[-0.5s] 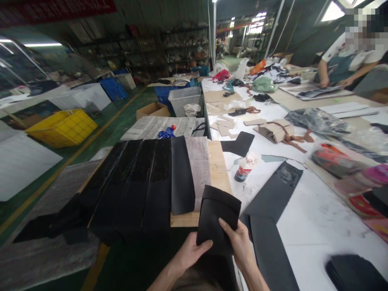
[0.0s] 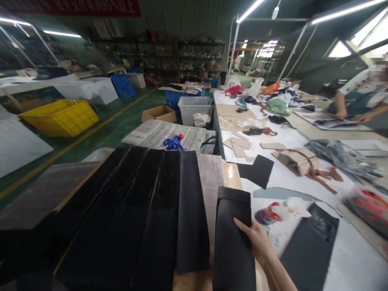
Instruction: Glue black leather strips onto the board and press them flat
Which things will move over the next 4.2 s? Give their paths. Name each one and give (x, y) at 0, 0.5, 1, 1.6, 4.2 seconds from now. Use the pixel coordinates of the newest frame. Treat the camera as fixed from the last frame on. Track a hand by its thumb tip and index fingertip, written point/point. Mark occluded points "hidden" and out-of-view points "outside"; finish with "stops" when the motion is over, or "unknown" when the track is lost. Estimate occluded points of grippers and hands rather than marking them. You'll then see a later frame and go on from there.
black leather strip: (233, 241) (220, 205) (213, 186) (211, 181) (209, 178)
right hand: (235, 218)/(233, 216) (218, 176)/(219, 177) (210, 165)/(214, 165) (209, 162)/(212, 160) (211, 163)/(208, 159)

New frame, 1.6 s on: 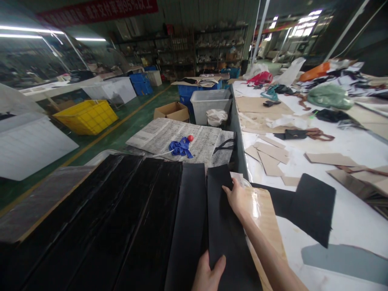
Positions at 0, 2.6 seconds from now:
black leather strip: (225, 224) (221, 217)
left hand: (226, 255)/(219, 248) (218, 238)/(215, 227)

